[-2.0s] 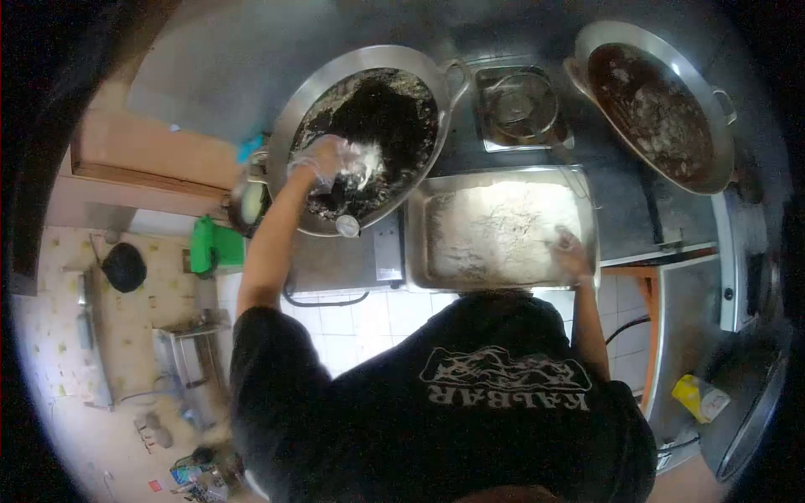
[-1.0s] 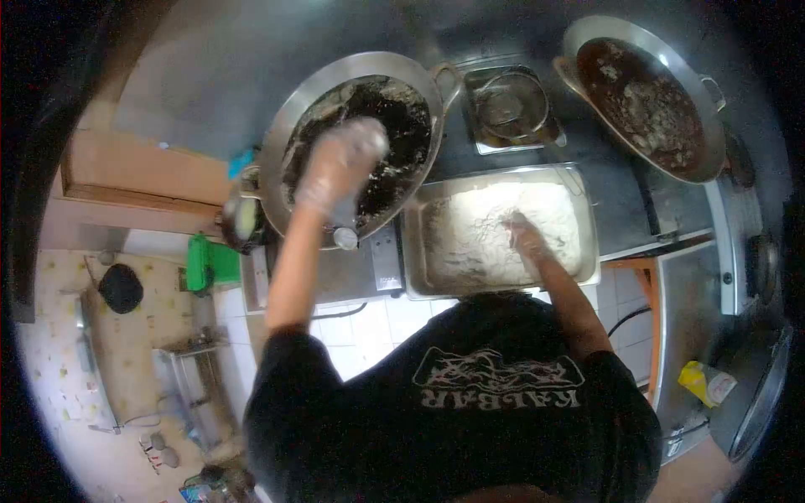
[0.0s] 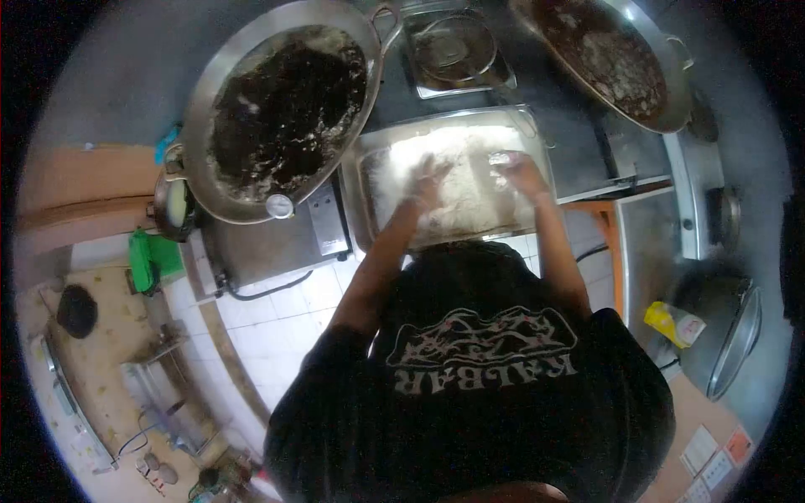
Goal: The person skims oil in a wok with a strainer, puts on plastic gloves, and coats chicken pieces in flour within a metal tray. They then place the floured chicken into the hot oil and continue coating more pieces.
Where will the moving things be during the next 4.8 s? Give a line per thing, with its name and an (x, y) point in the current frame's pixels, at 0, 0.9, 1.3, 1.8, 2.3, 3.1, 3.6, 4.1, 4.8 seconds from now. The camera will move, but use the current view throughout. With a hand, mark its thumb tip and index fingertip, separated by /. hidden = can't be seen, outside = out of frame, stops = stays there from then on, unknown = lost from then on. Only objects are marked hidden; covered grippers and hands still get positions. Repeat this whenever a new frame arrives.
flour-coated chicken piece: hidden (465, 189) (470, 168) (459, 160) (428, 166) (325, 56) (271, 58) hidden hidden
flour-coated chicken piece: hidden hidden hidden hidden hidden hidden hidden (458, 173) (505, 170)
left hand: (443, 192)/(443, 166) (469, 203)/(455, 184) (469, 184)/(465, 154) (452, 175)/(446, 158) (433, 178)/(426, 167) (303, 53)/(305, 35) (257, 59)/(254, 45) (220, 83)/(213, 80) (411, 221)/(406, 209)
right hand: (494, 170)/(493, 157) (475, 202)/(471, 173) (474, 181)/(477, 157) (506, 181)/(500, 155) (502, 186)/(503, 169) (498, 187)/(502, 171) (498, 194)/(504, 173) (463, 182)/(449, 173) (497, 173)/(497, 159)

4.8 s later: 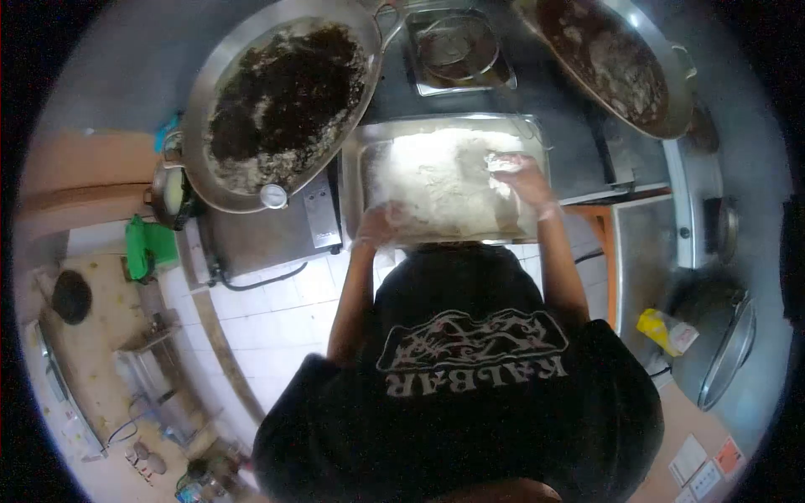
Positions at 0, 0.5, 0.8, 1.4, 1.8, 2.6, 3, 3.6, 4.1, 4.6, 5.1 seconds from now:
flour-coated chicken piece: (502, 171) (346, 87) (219, 164) (251, 138) hidden hidden hidden hidden hidden hidden hidden
flour-coated chicken piece: hidden hidden hidden hidden hidden hidden hidden hidden hidden (426, 176) (417, 129)
left hand: (406, 219)/(401, 206) (397, 222)/(388, 212) (394, 219)/(388, 210) (398, 217)/(393, 209) (396, 215)/(389, 205) (385, 213)/(381, 210) (407, 217)/(402, 210) (407, 220)/(402, 213) (406, 215)/(400, 211) (393, 211)/(389, 205) (391, 224)/(381, 213)
right hand: (494, 174)/(495, 160) (351, 92)/(346, 55) (213, 160)/(209, 150) (239, 132)/(236, 120) (245, 89)/(237, 83) (360, 45)/(353, 37) (466, 155)/(465, 143) (433, 191)/(424, 180) (451, 155)/(451, 152) (428, 182)/(420, 177) (411, 135)/(404, 117)

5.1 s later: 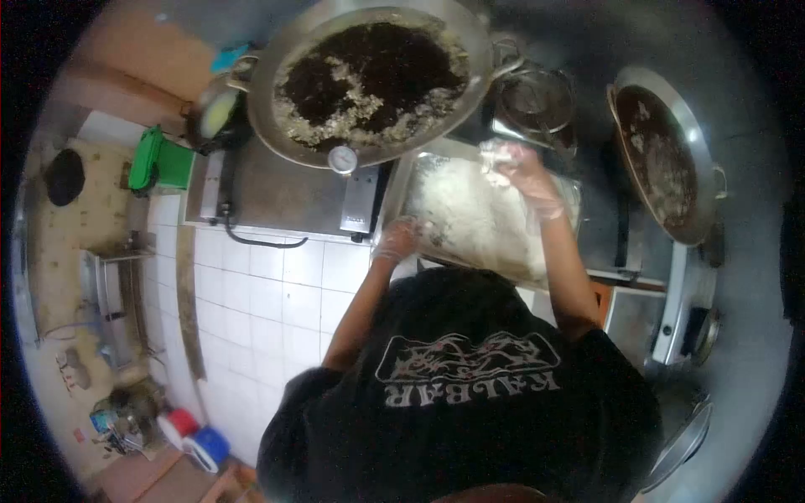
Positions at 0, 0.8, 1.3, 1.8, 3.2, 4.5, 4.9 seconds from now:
flour-coated chicken piece: (497, 163) (393, 85) hidden hidden hidden hidden hidden
flour-coated chicken piece: hidden hidden hidden hidden (433, 210) (454, 208) (446, 198)
left hand: (423, 235)/(417, 221) (424, 232)/(417, 217) (427, 234)/(419, 222) (423, 231)/(422, 222) (437, 227)/(434, 216) (459, 219)/(455, 205) (450, 210)/(444, 205)
right hand: (492, 166)/(489, 149) (393, 82)/(398, 72) (418, 42)/(422, 31) (541, 150)/(536, 138) (484, 196)/(482, 192) (464, 216)/(458, 198) (486, 210)/(486, 186)

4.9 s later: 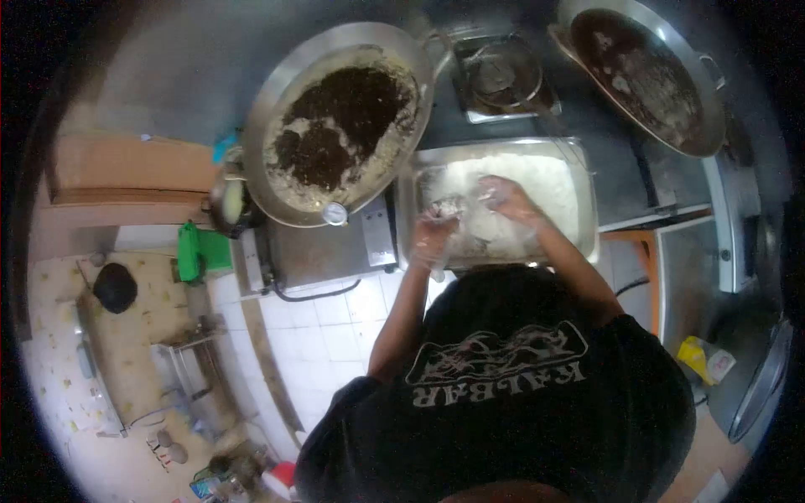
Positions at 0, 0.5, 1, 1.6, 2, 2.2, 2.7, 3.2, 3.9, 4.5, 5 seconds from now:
flour-coated chicken piece: (445, 209) (334, 112) hidden hidden hidden hidden hidden hidden hidden hidden hidden
flour-coated chicken piece: hidden hidden hidden hidden hidden hidden (521, 201) (517, 191) (511, 200) (467, 198) (366, 116)
left hand: (452, 218)/(447, 215) (340, 122)/(339, 107) (313, 91)/(309, 87) (413, 187)/(410, 172) (455, 229)/(445, 212) (484, 241)/(481, 224) (511, 216)/(509, 210) (521, 194)/(512, 183) (509, 210)/(511, 196) (467, 211)/(468, 202) (350, 119)/(344, 106)
right hand: (484, 206)/(477, 183) (515, 214)/(516, 191) (514, 222)/(509, 198) (480, 217)/(473, 204) (526, 222)/(519, 211) (542, 239)/(546, 215) (532, 210)/(530, 187) (516, 197)/(515, 186) (518, 203)/(525, 184) (506, 241)/(496, 221) (524, 236)/(514, 217)

